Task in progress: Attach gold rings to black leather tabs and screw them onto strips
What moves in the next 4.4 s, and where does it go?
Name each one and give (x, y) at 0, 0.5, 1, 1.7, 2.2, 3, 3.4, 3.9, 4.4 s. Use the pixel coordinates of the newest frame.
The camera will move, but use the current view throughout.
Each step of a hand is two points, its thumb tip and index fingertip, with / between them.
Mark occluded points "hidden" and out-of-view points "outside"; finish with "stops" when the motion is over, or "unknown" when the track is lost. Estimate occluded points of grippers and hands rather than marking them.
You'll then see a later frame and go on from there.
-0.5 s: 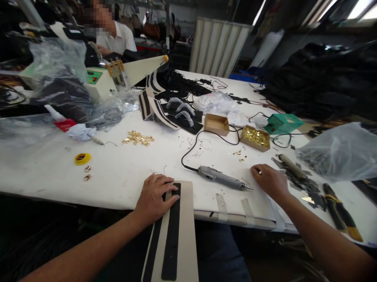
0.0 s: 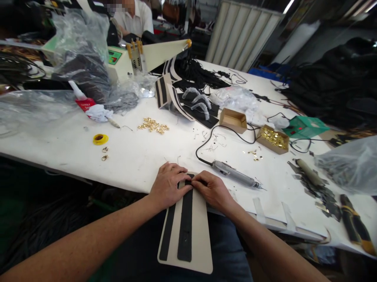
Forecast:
gray electric screwdriver: (236, 174) (236, 174) (236, 174) (236, 174) (235, 163) (216, 154) (216, 159) (211, 158) (204, 159)
right hand: (193, 182)/(191, 185) (192, 181)/(191, 185) (190, 181)/(193, 181) (200, 176)/(198, 176) (235, 170)/(231, 165) (193, 159)/(197, 167) (189, 164)/(196, 170) (187, 165)/(194, 169) (194, 164)/(191, 166)

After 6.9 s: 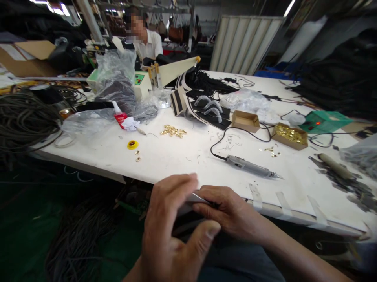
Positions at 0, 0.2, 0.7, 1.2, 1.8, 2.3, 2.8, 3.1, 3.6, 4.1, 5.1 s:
beige panel with black stripes: (190, 215) (179, 207) (159, 216) (164, 216) (223, 256) (255, 273) (262, 270) (247, 234) (227, 220) (221, 217) (222, 214)
gold ring: (138, 160) (138, 160) (137, 158) (154, 163) (220, 230) (244, 244) (251, 245) (241, 221) hidden hidden hidden
small gold screw cap: hidden hidden hidden hidden hidden hidden hidden hidden (228, 244) (219, 230) (218, 226)
left hand: (197, 211)/(184, 177) (179, 200)/(178, 189) (155, 203)/(157, 203) (159, 217)/(164, 215) (214, 258)/(222, 251) (244, 269)/(260, 267) (239, 258)/(264, 265) (237, 228)/(245, 227) (229, 192)/(223, 185) (220, 185)/(223, 176) (224, 185)/(222, 180)
right hand: (194, 206)/(195, 214) (176, 195)/(175, 198) (138, 157)/(136, 158) (153, 165)/(154, 166) (228, 236)/(225, 236) (257, 251)/(256, 255) (276, 274)/(256, 254) (257, 230)/(248, 230) (238, 187)/(242, 191) (226, 181)/(231, 185) (231, 182)/(230, 172)

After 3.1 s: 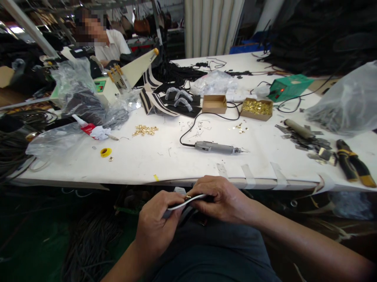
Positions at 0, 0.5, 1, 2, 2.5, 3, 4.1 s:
beige panel with black stripes: (186, 207) (186, 200) (184, 199) (188, 196) (192, 179) hidden (192, 179)
small gold screw cap: hidden (184, 220) (181, 210) (184, 208) hidden hidden hidden
left hand: (180, 204)/(185, 202) (187, 175)/(186, 170) (185, 170)/(186, 162) (189, 170)/(189, 166) (189, 173)/(187, 166) unknown
right hand: (193, 202)/(187, 203) (194, 169)/(200, 172) (190, 166)/(195, 169) (194, 166)/(194, 157) (265, 146)/(261, 147) (252, 131)/(248, 133) (250, 131)/(248, 133)

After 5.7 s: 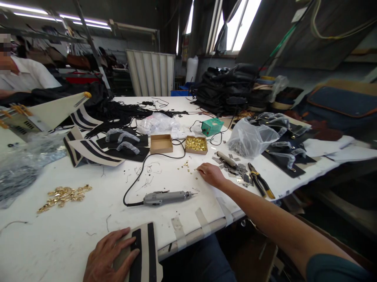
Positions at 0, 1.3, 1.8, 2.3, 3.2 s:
beige panel with black stripes: (140, 259) (140, 252) (140, 249) (142, 253) hidden
right hand: (200, 171)/(196, 171) (217, 178)/(217, 179) (217, 178)/(219, 177) (201, 169)/(199, 169) (195, 169)/(198, 165)

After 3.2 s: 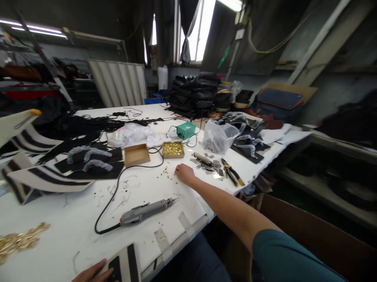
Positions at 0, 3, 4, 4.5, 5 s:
right hand: (175, 173)/(177, 169) (215, 188)/(211, 183) (217, 189)/(215, 189) (209, 187)/(209, 188) (209, 188)/(209, 189)

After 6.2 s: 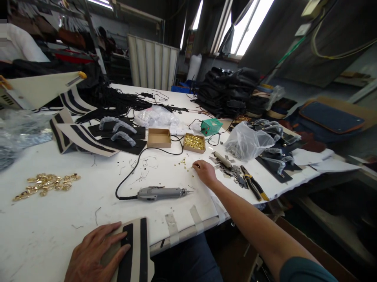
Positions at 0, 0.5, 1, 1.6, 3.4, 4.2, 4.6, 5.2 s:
right hand: (194, 166)/(193, 166) (192, 167)/(191, 170) (199, 165)/(195, 164) (224, 187)/(224, 181) (222, 184)/(223, 180) (224, 179)/(220, 181) (208, 176)/(208, 178) (195, 177)/(193, 178)

